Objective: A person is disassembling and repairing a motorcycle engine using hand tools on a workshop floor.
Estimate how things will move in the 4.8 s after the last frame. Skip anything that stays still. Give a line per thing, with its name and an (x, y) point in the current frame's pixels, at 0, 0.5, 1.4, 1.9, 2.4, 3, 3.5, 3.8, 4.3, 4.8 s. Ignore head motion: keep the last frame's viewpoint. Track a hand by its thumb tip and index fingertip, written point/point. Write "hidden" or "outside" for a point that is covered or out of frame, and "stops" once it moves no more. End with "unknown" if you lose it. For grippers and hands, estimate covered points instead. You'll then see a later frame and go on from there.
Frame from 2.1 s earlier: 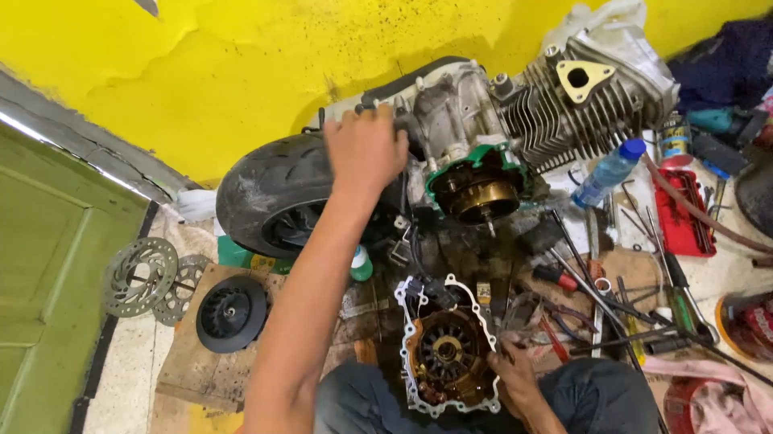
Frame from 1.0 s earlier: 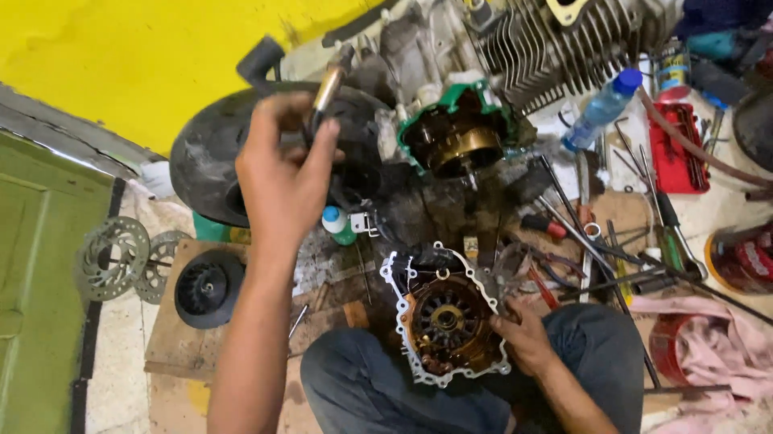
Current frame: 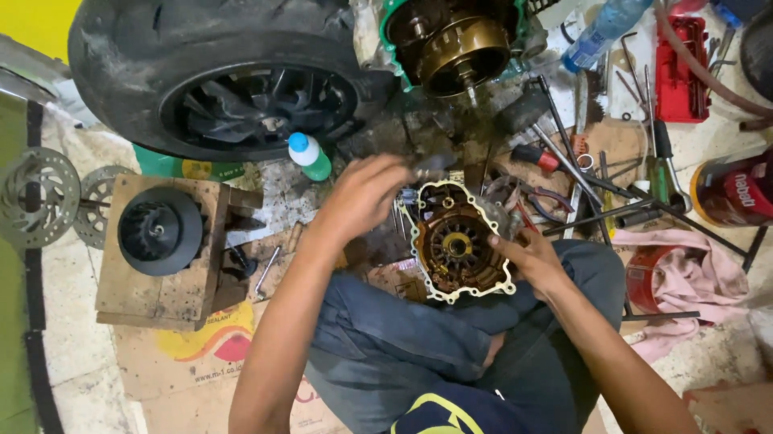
engine side cover with stator: (457, 242) (448, 237) (443, 234) (444, 235) (443, 237) (443, 237) (443, 237) (443, 237) (436, 243) (433, 251)
wiring harness with metal sensor: (423, 166) (425, 134) (412, 144) (420, 145) (409, 146) (393, 148) stops
green-handled screwdriver: (657, 177) (657, 177) (657, 177) (657, 177) (657, 177) (644, 189) (725, 154) outside (433, 189) (402, 191)
left hand: (402, 176)/(408, 181) (426, 157)/(425, 159) (415, 168)/(405, 155) (420, 157)/(417, 139) (408, 206)/(413, 169) (397, 234)/(374, 213) (397, 238)/(379, 217) (405, 234)/(391, 221) (407, 235)/(404, 226) (411, 244)/(406, 232)
right hand: (493, 239)/(506, 251) (483, 232)/(495, 244) (474, 248)/(492, 245) (471, 259)/(490, 253) (599, 179)/(598, 195) (636, 208)/(653, 208) (709, 152)/(724, 172) outside (448, 186)/(425, 203) (422, 195)/(398, 212)

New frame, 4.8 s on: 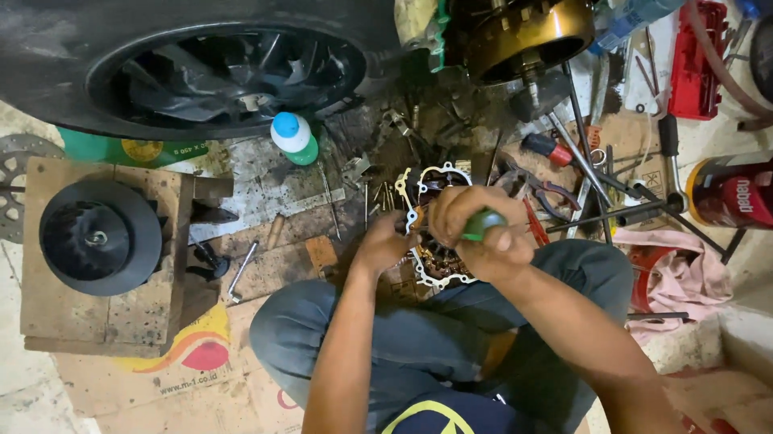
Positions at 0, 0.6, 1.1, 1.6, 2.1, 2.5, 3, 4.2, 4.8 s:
engine side cover with stator: (435, 241) (434, 243) (434, 243) (431, 240) (469, 209) (471, 219) (465, 209) (463, 206) (439, 218)
green-handled screwdriver: (482, 225) (466, 233) (472, 238) (462, 243) (452, 219) (460, 233) (431, 218) hidden hidden
left hand: (413, 235)/(404, 218) (416, 236)/(406, 222) (416, 233)/(407, 224) (417, 229)/(406, 223) (433, 235)/(428, 218) (436, 242)/(429, 224) (427, 235)/(416, 221) (442, 208)/(437, 195) (409, 212)/(402, 207)
right hand: (505, 231)/(451, 236) (480, 237)/(437, 242) (480, 249)/(437, 247) (455, 248)/(428, 241) (446, 223)/(421, 189) (446, 213)/(428, 221) (413, 201)/(401, 210) (382, 232)/(373, 241) (359, 223)/(366, 240)

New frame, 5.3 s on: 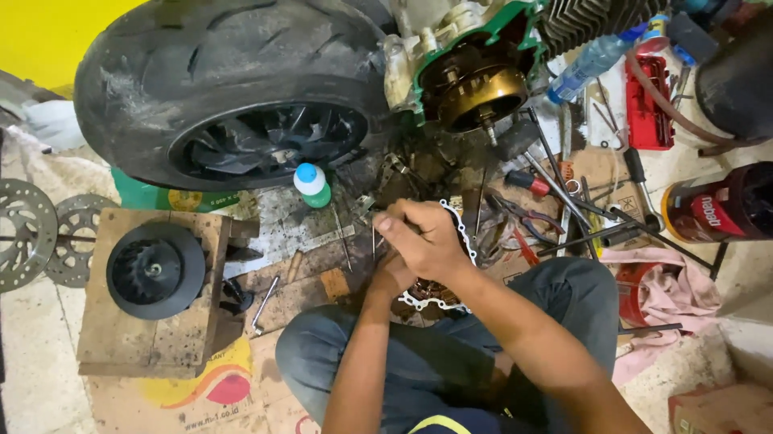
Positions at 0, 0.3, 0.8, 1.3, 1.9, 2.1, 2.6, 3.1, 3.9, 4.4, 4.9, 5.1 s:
green-handled screwdriver: hidden hidden hidden hidden hidden hidden hidden (391, 256) (401, 223) (404, 225) (406, 225) (412, 227)
left hand: (390, 241)/(387, 249) (381, 243)/(378, 243) (381, 238)/(383, 214) (441, 262)/(438, 204) (405, 197)/(417, 187) (412, 197)/(417, 190) (411, 223)/(386, 193) (400, 268)/(395, 240) (425, 251)/(373, 214) (411, 250)/(385, 227) (414, 248)/(392, 233) (412, 249)/(399, 225)
right hand: (382, 216)/(392, 244) (374, 237)/(394, 263) (369, 236)/(396, 261) (384, 233)/(393, 255) (394, 261)/(404, 267) (395, 254)/(395, 263) (383, 259)/(388, 265) (379, 272)/(394, 283) (396, 243)/(384, 227) (397, 245)/(408, 219) (392, 248)/(418, 201) (435, 207)/(389, 219)

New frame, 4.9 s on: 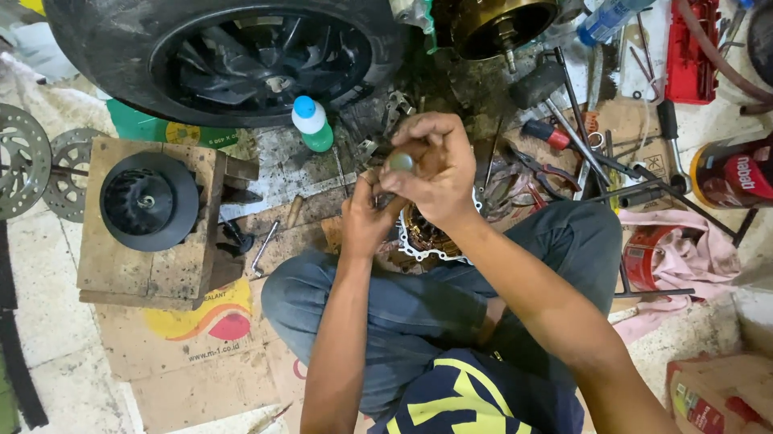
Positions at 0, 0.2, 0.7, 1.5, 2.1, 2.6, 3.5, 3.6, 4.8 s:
engine side cover with stator: (428, 231) (428, 231) (428, 231) (451, 208) (449, 209) (454, 205) (455, 217) stops
green-handled screwdriver: (401, 163) (407, 166) (410, 161) (409, 173) (412, 183) (415, 179) (411, 181) (415, 182) (397, 196)
left hand: (410, 193)/(387, 176) (409, 195)/(396, 169) (412, 196)/(397, 167) (407, 212)/(392, 200) (395, 216)/(393, 206) (404, 211)/(401, 194) (407, 215)/(395, 181) (407, 217)/(396, 186) (407, 212)/(392, 173)
right hand: (381, 180)/(413, 131) (431, 136)/(381, 153) (415, 165)/(381, 146) (431, 164)/(386, 173) (432, 159)/(401, 151) (411, 191)/(408, 154) (430, 181)/(393, 179) (455, 159)/(389, 183) (427, 179)/(373, 159)

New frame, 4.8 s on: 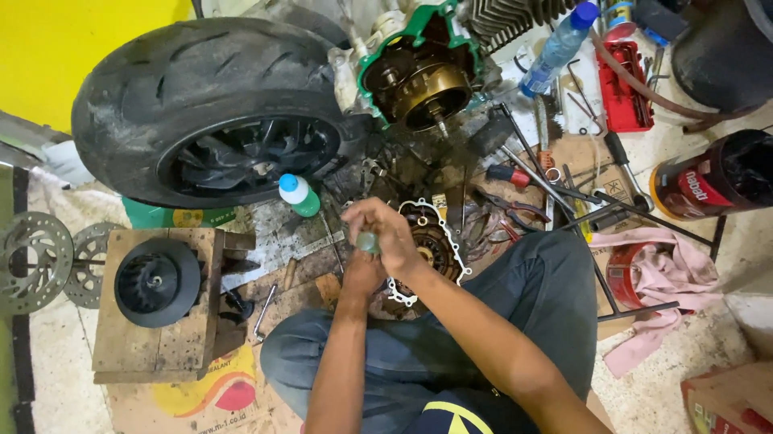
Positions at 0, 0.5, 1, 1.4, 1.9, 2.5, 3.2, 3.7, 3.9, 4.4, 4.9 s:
engine side cover with stator: (429, 251) (443, 250) (444, 245) (445, 243) (450, 242) (401, 234) (401, 234) (388, 231) (392, 231) (398, 239) (416, 229)
green-handled screwdriver: (367, 242) (368, 247) (364, 244) (372, 252) (398, 234) (494, 227) (433, 246) (405, 262) (406, 262) (469, 238) (541, 230)
left hand: (393, 256)/(374, 223) (394, 255)/(381, 228) (391, 252)/(382, 234) (391, 251)/(385, 240) (383, 252)/(381, 250) (371, 256)/(370, 244) (377, 260)/(367, 240) (402, 285)/(381, 271) (401, 286)/(382, 270) (393, 276)/(385, 251) (395, 275)/(386, 239)
right hand: (388, 224)/(345, 213) (357, 274)/(356, 239) (369, 252)/(356, 240) (384, 270)/(353, 243) (392, 260)/(379, 234) (530, 233)/(477, 224) (437, 248)/(413, 252) (404, 265)/(390, 274) (405, 267)/(391, 274) (485, 242)/(455, 245) (570, 226)/(529, 230)

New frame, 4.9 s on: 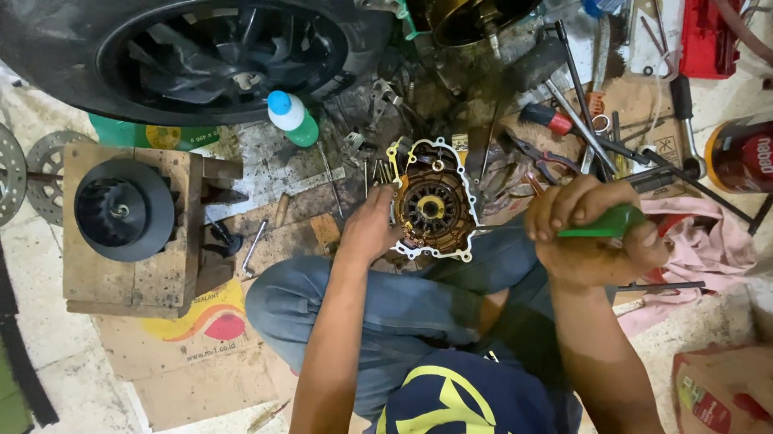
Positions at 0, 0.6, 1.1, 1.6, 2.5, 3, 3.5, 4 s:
green-handled screwdriver: (600, 225) (603, 231) (611, 234) (618, 236) (635, 169) (642, 160) stops
left hand: (395, 229)/(389, 188) (409, 189)/(395, 169) (409, 193)/(400, 170) (405, 199)/(405, 169) (410, 196)/(401, 170) (393, 190)/(384, 162) (396, 188)/(370, 173) (388, 178)/(379, 166)
right hand: (645, 228)/(583, 222) (640, 228)/(586, 228) (648, 232)/(593, 232) (663, 235)/(603, 235) (710, 152)/(661, 154) (699, 150)/(668, 152) (702, 148)/(670, 150) (702, 150)/(660, 156)

